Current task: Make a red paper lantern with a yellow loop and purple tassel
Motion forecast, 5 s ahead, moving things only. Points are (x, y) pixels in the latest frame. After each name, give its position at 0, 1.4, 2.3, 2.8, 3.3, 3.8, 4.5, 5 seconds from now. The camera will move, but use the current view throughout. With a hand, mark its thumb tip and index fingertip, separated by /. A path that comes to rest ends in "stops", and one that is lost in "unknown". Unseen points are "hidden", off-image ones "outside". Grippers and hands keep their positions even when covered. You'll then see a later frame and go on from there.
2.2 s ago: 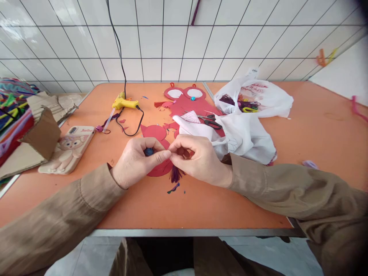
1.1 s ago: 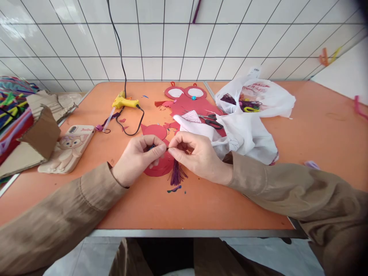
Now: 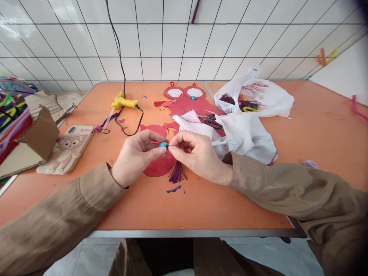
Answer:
purple tassel: (177, 170) (174, 168) (167, 164) (165, 169) (177, 177) (216, 169) (196, 145) (187, 135)
blue bell: (164, 146) (164, 149) (165, 144) (165, 149) (164, 156) (210, 164) (201, 169) (185, 120)
left hand: (173, 152)/(164, 142) (167, 153)/(169, 149) (166, 144)/(166, 135) (165, 147)/(165, 144) (157, 147)/(161, 154) (149, 130)/(152, 131) (150, 132)/(150, 129) (150, 132)/(153, 125)
right hand: (169, 147)/(173, 153) (176, 143)/(181, 149) (171, 142)/(172, 140) (177, 133)/(170, 140) (163, 132)/(167, 140) (203, 160)/(192, 163) (193, 161)/(183, 169) (190, 112)/(182, 109)

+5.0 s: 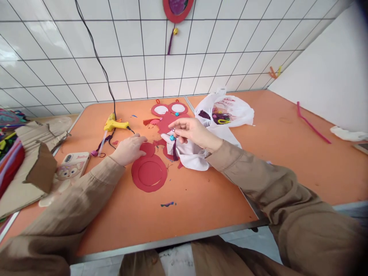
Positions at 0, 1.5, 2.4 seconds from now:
small red paper circle: (147, 150) (140, 143) (134, 145)
left hand: (143, 151)/(145, 143) (140, 141)/(145, 139) (97, 114)/(98, 113)
right hand: (175, 132)/(168, 130) (160, 185)/(160, 187) (160, 185)/(161, 187)

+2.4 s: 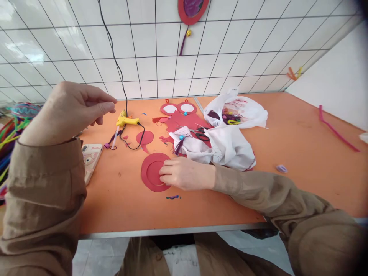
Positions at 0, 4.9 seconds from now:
red paper sheet: (187, 123) (195, 126)
left hand: (115, 106)/(114, 106) (176, 145)/(178, 152)
right hand: (166, 179)/(167, 181) (202, 125)/(194, 120)

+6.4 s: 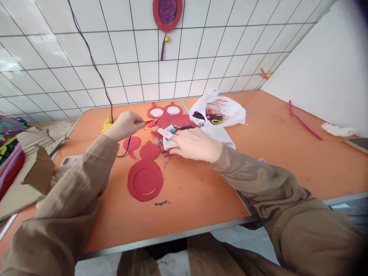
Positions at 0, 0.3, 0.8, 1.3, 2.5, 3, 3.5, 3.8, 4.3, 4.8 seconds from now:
yellow pipe cleaner loop: (216, 121) (216, 121) (216, 121) (216, 121) (176, 138) (153, 144) (157, 145) (161, 146) (162, 142) (161, 145)
white cloth: (212, 137) (212, 137) (211, 139) (203, 146) (210, 145) stops
right hand: (170, 152)/(170, 140) (175, 158)/(176, 153) (176, 157)/(175, 153) (211, 108)/(210, 108) (171, 127)/(174, 131) (157, 151)/(154, 150) (153, 148)/(156, 149) (155, 145)/(162, 149) (157, 144)/(164, 149) (155, 147)/(163, 151)

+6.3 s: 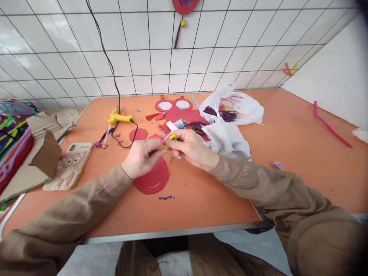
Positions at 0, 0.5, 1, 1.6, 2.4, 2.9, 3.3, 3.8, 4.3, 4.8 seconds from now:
yellow pipe cleaner loop: (171, 140) (166, 132) (145, 124) (145, 130) (129, 121) (150, 133) (155, 136) (126, 117) (137, 123) (132, 125)
red paper ring and disc: (151, 176) (151, 176) (156, 176) (158, 177) (158, 141) (162, 139) (159, 141) (132, 122) (144, 129) (156, 148)
left hand: (167, 148)/(156, 156) (165, 141)/(158, 149) (147, 134)/(143, 139) (143, 132)/(138, 144) (129, 125)/(132, 133) (146, 138)/(144, 144) (152, 141)/(151, 146) (124, 121)/(126, 128) (133, 130)/(135, 135) (133, 130)/(134, 135)
right hand: (161, 143)/(166, 144) (166, 134)/(167, 142) (161, 167)/(160, 163) (162, 166)/(163, 159) (171, 136)/(166, 130) (174, 126)/(176, 127) (171, 130)/(172, 131) (161, 236)/(156, 241) (166, 141)/(161, 136) (167, 139)/(179, 144)

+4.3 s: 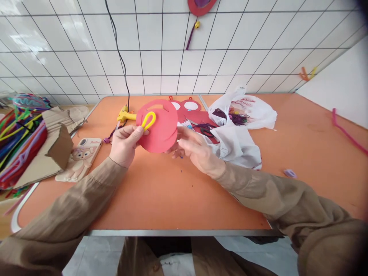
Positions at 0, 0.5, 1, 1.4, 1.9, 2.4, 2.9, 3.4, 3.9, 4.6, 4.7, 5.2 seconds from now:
yellow pipe cleaner loop: (148, 120) (142, 123) (158, 132) (166, 144) (166, 150) (167, 147) (167, 151) (171, 147) (172, 148) (171, 147) (172, 148) (169, 146)
red paper ring and disc: (158, 126) (166, 147) (160, 166) stops
left hand: (144, 127)/(145, 133) (143, 128)/(143, 133) (156, 136)/(153, 140) (161, 145)/(156, 154) (164, 141)/(162, 153) (171, 151)/(167, 160) (172, 151)/(168, 161) (173, 158)/(166, 166) (173, 158)/(164, 167) (175, 156)/(166, 168) (176, 156)/(167, 169) (171, 158)/(165, 169)
right hand: (177, 141)/(171, 135) (176, 139)/(188, 144) (171, 142)/(167, 127) (170, 140)/(173, 147) (168, 144)/(173, 150) (168, 142)/(171, 146) (164, 147)/(169, 151) (164, 147)/(169, 151) (164, 148)/(170, 152) (168, 144)/(168, 144) (169, 142)/(168, 144) (164, 154)/(168, 154)

